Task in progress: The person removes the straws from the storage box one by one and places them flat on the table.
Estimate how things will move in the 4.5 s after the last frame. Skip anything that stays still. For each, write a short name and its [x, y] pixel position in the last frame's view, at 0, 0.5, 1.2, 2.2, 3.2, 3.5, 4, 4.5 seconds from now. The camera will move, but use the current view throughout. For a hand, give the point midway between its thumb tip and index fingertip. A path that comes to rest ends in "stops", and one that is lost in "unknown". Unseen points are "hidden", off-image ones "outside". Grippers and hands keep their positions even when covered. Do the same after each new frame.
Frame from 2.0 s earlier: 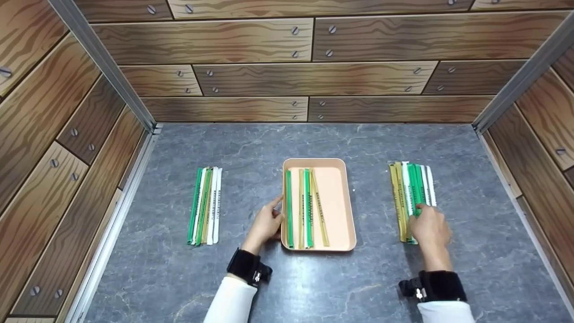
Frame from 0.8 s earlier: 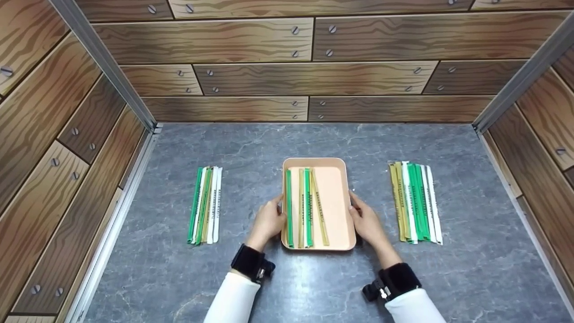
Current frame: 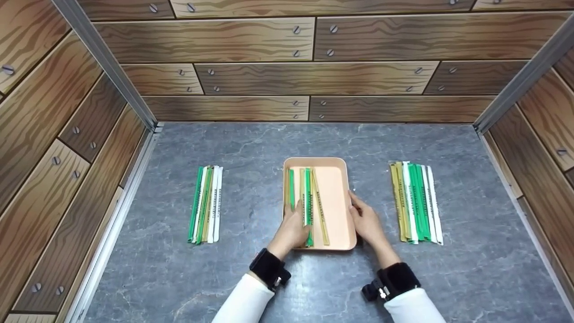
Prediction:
green wrapped straw: [292, 206] [296, 207] [299, 207] [303, 203] [223, 202] stops
left hand: [312, 214] [308, 221] [310, 224] [310, 214] [236, 212] [234, 214] [289, 213] [311, 216]

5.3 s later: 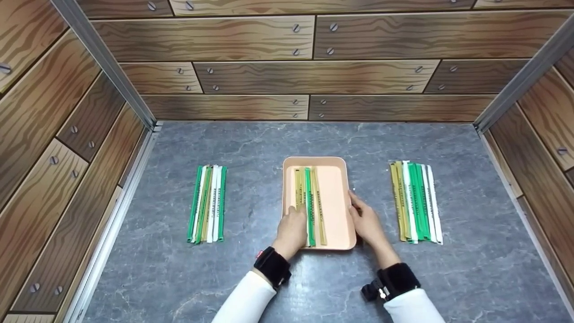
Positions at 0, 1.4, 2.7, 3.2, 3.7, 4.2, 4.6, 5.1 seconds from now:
gold wrapped straw: [297, 206] [299, 197] [227, 203] stops
left hand: [310, 221] [304, 213] [235, 215] [287, 213] [311, 222] stops

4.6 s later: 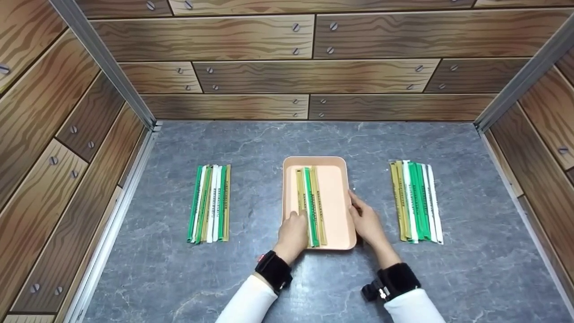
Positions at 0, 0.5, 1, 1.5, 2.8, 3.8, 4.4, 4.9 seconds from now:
gold wrapped straw: [300, 207] [300, 207] [300, 201] [284, 192] [222, 202] stops
left hand: [310, 225] [311, 224] [309, 217] [291, 208] [233, 215] [316, 214] [314, 222] [311, 220]

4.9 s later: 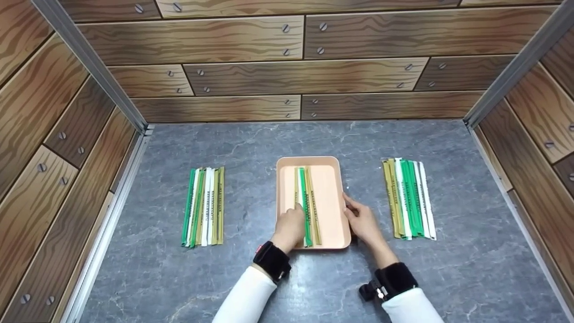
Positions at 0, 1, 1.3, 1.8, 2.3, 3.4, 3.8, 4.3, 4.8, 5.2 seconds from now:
gold wrapped straw: [296, 205] [239, 192] [216, 199] [210, 205] stops
green wrapped straw: [305, 207] [305, 207] [305, 207] [305, 207] [305, 207] [305, 205] [306, 204] [304, 201] [265, 185] [211, 195]
left hand: [306, 220] [244, 213] [223, 217] [217, 221] [249, 211] [311, 223] [309, 223] [304, 220] [265, 207] [221, 215]

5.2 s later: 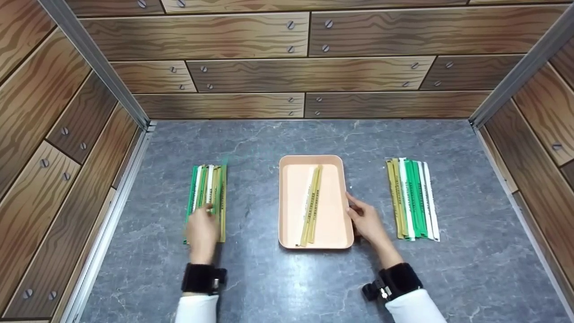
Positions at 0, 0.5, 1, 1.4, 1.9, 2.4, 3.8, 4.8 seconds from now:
green wrapped straw: [213, 193] [189, 204] stops
white wrapped straw: [304, 206] [304, 206] [304, 206] [304, 206] [304, 206] [304, 205] [271, 181] [226, 204]
left hand: [223, 213] [193, 221] [212, 215] [273, 210] [310, 213] [308, 219] [278, 201] [233, 218]

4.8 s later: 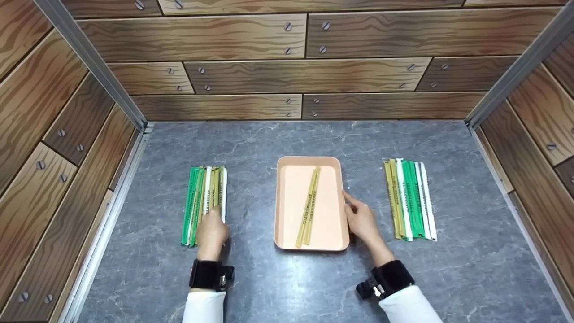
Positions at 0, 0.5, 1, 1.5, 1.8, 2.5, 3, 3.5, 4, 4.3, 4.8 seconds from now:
gold wrapped straw: [307, 208] [307, 208] [307, 208] [308, 207] [308, 207] [307, 205] [298, 193] [243, 183] [211, 199] [206, 204] [205, 205]
left hand: [231, 219] [233, 217] [293, 214] [309, 218] [309, 224] [306, 228] [299, 216] [252, 209] [222, 219] [217, 221] [222, 218]

